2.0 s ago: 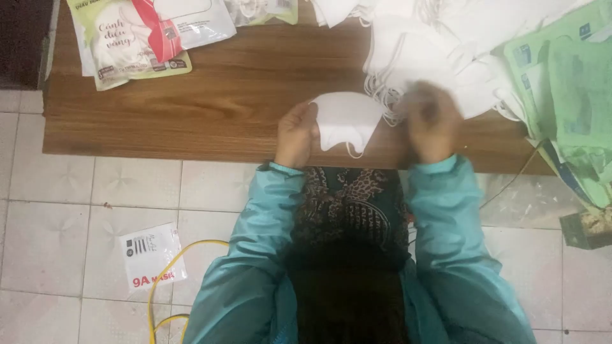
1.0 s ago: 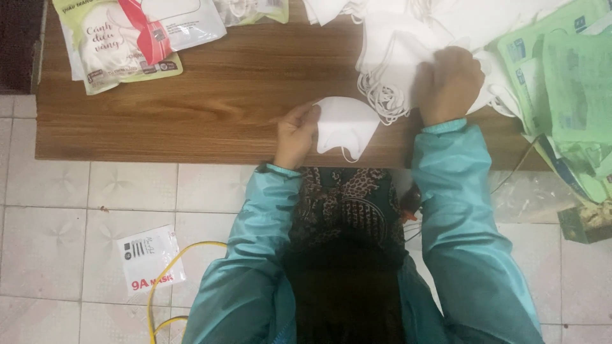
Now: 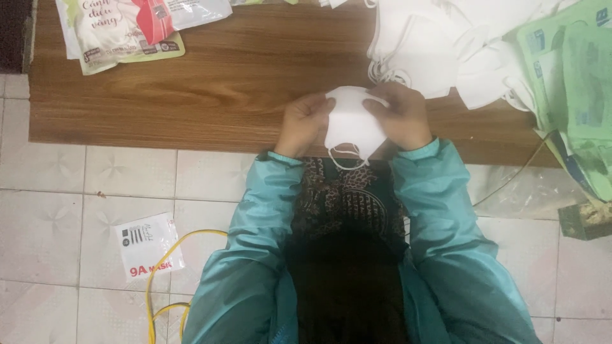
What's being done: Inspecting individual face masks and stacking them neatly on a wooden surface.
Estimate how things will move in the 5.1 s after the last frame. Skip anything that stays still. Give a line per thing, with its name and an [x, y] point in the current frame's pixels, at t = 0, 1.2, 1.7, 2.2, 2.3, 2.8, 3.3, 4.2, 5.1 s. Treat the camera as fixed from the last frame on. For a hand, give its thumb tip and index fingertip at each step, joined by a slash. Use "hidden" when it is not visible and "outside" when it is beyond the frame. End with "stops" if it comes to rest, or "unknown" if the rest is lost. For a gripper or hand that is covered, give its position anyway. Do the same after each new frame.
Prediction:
white face mask: [423, 57] [391, 102] [357, 117] [355, 117] hidden hidden hidden hidden hidden
white face mask: hidden hidden [419, 54] [419, 54] [419, 54] [410, 55] [374, 111] [351, 117] hidden
white face mask: hidden hidden hidden hidden hidden hidden [420, 55] [420, 55] [424, 68]
right hand: [362, 99]/[370, 90] [419, 83]/[423, 72] [372, 96]/[373, 89] [371, 89]/[375, 82] [397, 72]/[404, 67] [426, 61]/[436, 56] [378, 109]/[392, 78] [351, 115]/[366, 93] [458, 54]/[466, 44]

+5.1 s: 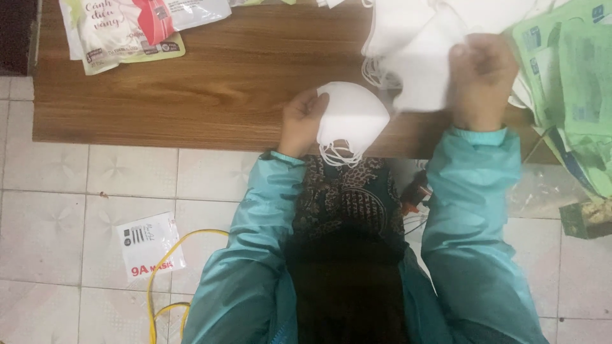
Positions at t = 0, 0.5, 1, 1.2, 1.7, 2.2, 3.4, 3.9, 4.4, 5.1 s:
white face mask: [424, 67] [357, 118] hidden hidden hidden hidden hidden hidden hidden hidden
white face mask: hidden [401, 33] [401, 33] [401, 33] [394, 31] [359, 109] hidden hidden hidden hidden
right hand: [458, 53]/[466, 43] [365, 99]/[368, 90] [373, 73]/[374, 62] [405, 28]/outside [410, 34]/[420, 15] [367, 116]/[373, 90] [402, 46]/[429, 3] [403, 55]/[427, 23] [402, 56]/[426, 31] [400, 55]/[423, 26]

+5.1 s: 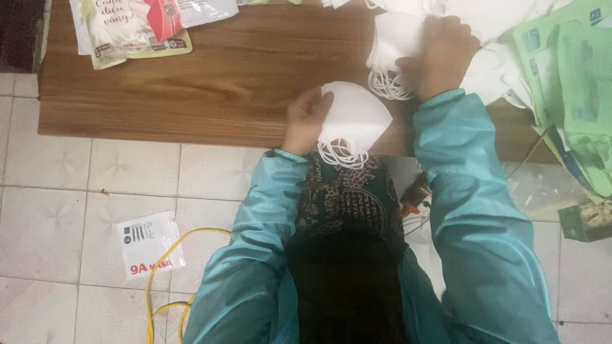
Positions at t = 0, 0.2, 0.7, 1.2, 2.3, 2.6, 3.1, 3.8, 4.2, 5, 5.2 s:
white face mask: [400, 42] [398, 45] [375, 94] [353, 112] hidden hidden hidden hidden hidden hidden hidden
white face mask: hidden hidden hidden [401, 44] [401, 44] [410, 53] [360, 116] hidden hidden hidden hidden
white face mask: hidden hidden hidden hidden hidden hidden [403, 43] [403, 43] [400, 42] [363, 111] [362, 112]
left hand: [329, 99]/[328, 89] [329, 101]/[325, 92] [327, 97]/[327, 89] [324, 90]/[324, 86] [327, 98]/[324, 86] [329, 101]/[314, 68] [333, 95]/[330, 91] stops
right hand: [402, 57]/[425, 29] [406, 58]/[415, 35] [382, 106]/[390, 74] [354, 112]/[369, 94] [404, 56]/[423, 19] [435, 50]/[442, 41] [372, 105]/[379, 97] [408, 59]/[433, 26] [410, 60]/[431, 32] [387, 101]/[394, 94] [387, 104]/[391, 98]

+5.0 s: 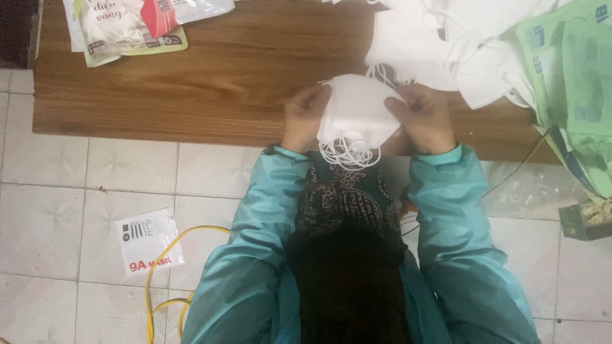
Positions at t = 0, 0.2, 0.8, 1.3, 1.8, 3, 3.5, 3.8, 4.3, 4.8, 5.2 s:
white face mask: hidden hidden hidden hidden hidden [394, 39] [394, 39] [392, 39] [377, 104] [359, 114] hidden
right hand: [385, 98]/[392, 91] [386, 101]/[390, 95] [401, 73]/[404, 66] [407, 53]/[430, 25] [448, 49]/[455, 41] [407, 55]/[427, 27] [403, 53]/[424, 23] [410, 46]/[418, 32] [394, 97]/[405, 89] [379, 109]/[385, 103] [401, 69]/[409, 68]

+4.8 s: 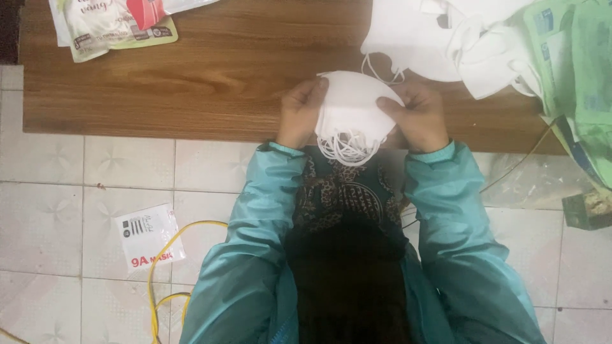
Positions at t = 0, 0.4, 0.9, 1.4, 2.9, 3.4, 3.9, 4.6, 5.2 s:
white face mask: [402, 31] [402, 31] [390, 33] [415, 41] hidden hidden hidden hidden hidden
white face mask: hidden hidden hidden hidden [432, 67] [428, 65] [454, 63] [362, 109] hidden
right hand: [378, 100]/[385, 93] [400, 57]/[410, 56] [408, 43]/[420, 34] [458, 29]/[466, 22] [436, 84]/[453, 73] [437, 84]/[456, 73] [468, 85]/[496, 40] [378, 97]/[380, 88] [394, 86]/[405, 69]

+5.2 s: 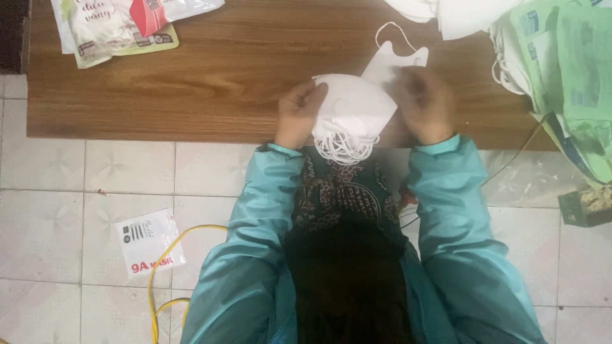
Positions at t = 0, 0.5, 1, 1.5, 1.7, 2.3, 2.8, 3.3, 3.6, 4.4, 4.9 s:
stack of white face masks: [352, 109] [351, 108] [352, 109] [351, 108] [350, 108] [343, 109] [349, 110] [430, 63] [440, 64] stops
white face mask: [392, 65] [402, 73] [443, 64] [436, 78] [441, 71] [380, 129] [352, 108] [430, 57] [351, 37] [344, 107] [346, 105]
left hand: [323, 84]/[320, 84] [319, 86]/[319, 83] [323, 91]/[321, 84] [322, 91]/[320, 85] [323, 93]/[321, 84] [322, 93]/[325, 85] [325, 93]/[325, 85] [403, 41]/[400, 44] [322, 37]/[319, 29] [316, 92]/[310, 81] [317, 97]/[319, 89]
right hand: [388, 86]/[398, 69] [410, 92]/[410, 78] [454, 78]/[456, 60] [459, 89]/[455, 72] [453, 152]/[476, 62] [383, 112]/[379, 94] [360, 79]/[363, 63] [440, 105]/[446, 94] [462, 97]/[470, 88] [428, 80]/[481, 42] [446, 73]/[474, 47]

